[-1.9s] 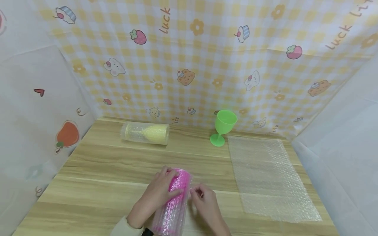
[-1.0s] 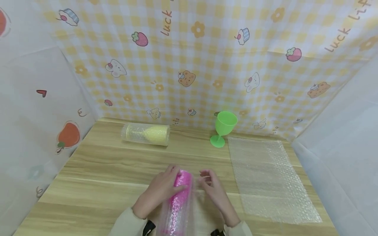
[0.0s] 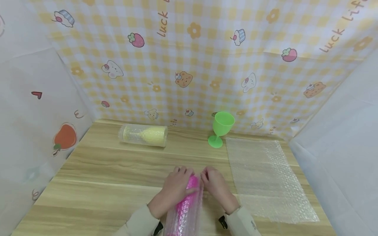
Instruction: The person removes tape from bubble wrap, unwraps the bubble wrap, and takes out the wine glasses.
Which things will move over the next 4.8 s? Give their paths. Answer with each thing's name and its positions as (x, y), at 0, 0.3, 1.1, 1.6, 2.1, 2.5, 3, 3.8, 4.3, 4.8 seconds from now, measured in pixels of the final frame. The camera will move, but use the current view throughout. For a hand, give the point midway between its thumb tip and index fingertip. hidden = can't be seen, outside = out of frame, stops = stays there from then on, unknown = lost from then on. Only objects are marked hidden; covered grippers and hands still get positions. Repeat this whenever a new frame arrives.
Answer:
pink plastic wine glass: (185, 203) (183, 202) (182, 200) (183, 201) (180, 202) (179, 201) (180, 201) (178, 199) (174, 198) (168, 197)
clear bubble wrap sheet: (185, 206) (190, 205) (197, 205) (195, 207) (195, 205) (195, 205) (194, 203) (194, 199) (192, 199) (187, 200)
left hand: (194, 183) (189, 184) (186, 180) (189, 187) (184, 185) (183, 185) (183, 185) (178, 184) (170, 182) (154, 193)
right hand: (200, 176) (210, 175) (222, 175) (193, 175) (198, 167) (199, 166) (198, 166) (202, 208) stops

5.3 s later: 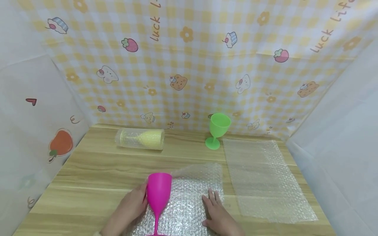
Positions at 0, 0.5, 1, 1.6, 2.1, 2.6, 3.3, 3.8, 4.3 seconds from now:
pink plastic wine glass: (158, 201) (164, 197) (165, 197) (165, 197) (165, 197) (165, 197) (200, 146) (195, 144) (194, 143)
left hand: (146, 189) (152, 182) (152, 182) (150, 183) (148, 178) stops
right hand: (201, 212) (200, 211) (200, 212) (198, 210) (186, 208) (162, 223) (190, 157) (190, 155) (186, 168)

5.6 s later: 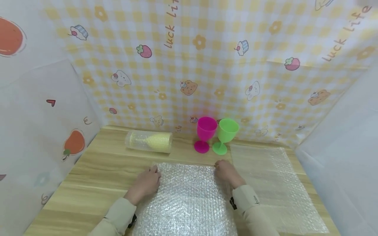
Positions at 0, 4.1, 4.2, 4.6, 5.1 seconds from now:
clear bubble wrap sheet: (185, 201) (269, 185) stops
left hand: (157, 180) (231, 207) (222, 199) (166, 162) (118, 147)

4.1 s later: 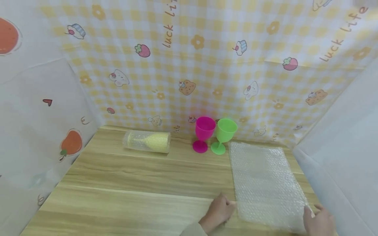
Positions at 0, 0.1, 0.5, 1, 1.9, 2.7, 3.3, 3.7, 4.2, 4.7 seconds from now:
yellow plastic wine glass: (152, 142) (152, 142) (152, 142) (152, 142) (174, 177) (179, 200) (185, 199) (192, 199) stops
clear bubble wrap sheet: (146, 141) (146, 141) (146, 141) (146, 141) (169, 179) (175, 206) (184, 206) (191, 207) stops
left hand: (230, 206) (221, 199) (164, 162) (116, 147) (139, 175) (169, 191) (179, 193) (192, 194) (196, 196) (196, 196)

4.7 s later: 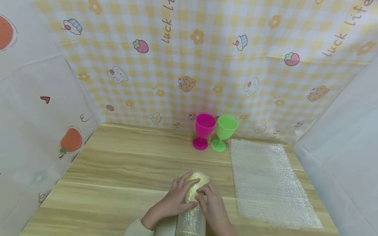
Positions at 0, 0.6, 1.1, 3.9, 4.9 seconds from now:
yellow plastic wine glass: (194, 199) (192, 198) (192, 197) (189, 199) (177, 198)
clear bubble wrap sheet: (193, 206) (191, 205) (190, 205) (201, 205) (191, 206)
left hand: (196, 194) (194, 193) (192, 190) (195, 187) (166, 191)
right hand: (194, 197) (193, 197) (201, 197) (209, 194) (207, 208)

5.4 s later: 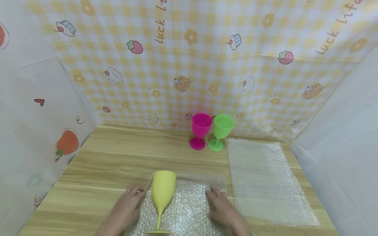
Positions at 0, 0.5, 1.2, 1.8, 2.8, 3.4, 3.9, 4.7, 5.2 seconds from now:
yellow plastic wine glass: (162, 198) (164, 199) (164, 199) (164, 199) (164, 199) (170, 197) (167, 158) (177, 138) (177, 130)
clear bubble wrap sheet: (180, 206) (182, 204) (181, 200) (181, 199) stops
left hand: (141, 200) (149, 200) (151, 188) (152, 187) (150, 198) (167, 223) (173, 174) (176, 147) (175, 142)
right hand: (205, 204) (204, 206) (204, 192) (203, 191) (204, 195) (207, 195) (209, 197) (208, 187) (208, 188)

